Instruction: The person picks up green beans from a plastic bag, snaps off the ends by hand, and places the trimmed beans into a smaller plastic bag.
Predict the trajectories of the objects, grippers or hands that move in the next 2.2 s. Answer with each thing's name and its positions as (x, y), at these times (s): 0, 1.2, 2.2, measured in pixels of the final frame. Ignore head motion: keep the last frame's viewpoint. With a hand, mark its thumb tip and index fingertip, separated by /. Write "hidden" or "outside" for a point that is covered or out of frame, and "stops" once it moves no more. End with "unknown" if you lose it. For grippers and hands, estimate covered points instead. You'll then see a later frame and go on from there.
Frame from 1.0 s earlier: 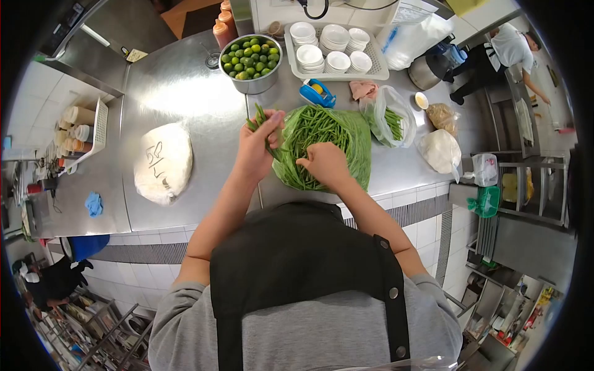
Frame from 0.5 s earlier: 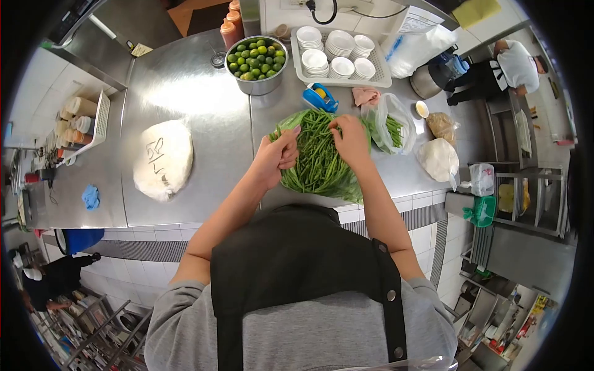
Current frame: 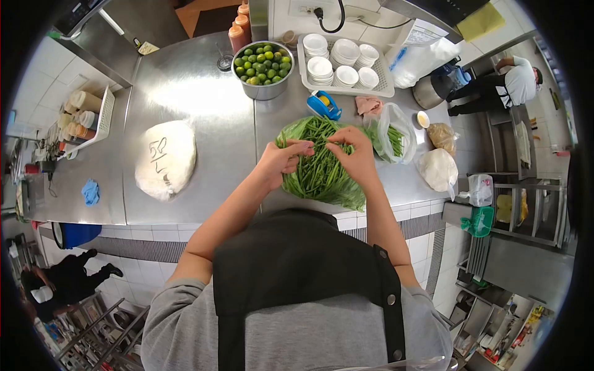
left hand: (306, 142)/(310, 144) (298, 137)/(299, 141) (292, 132)/(302, 125)
right hand: (328, 149)/(331, 142) (318, 159)/(319, 160) (327, 140)/(328, 135)

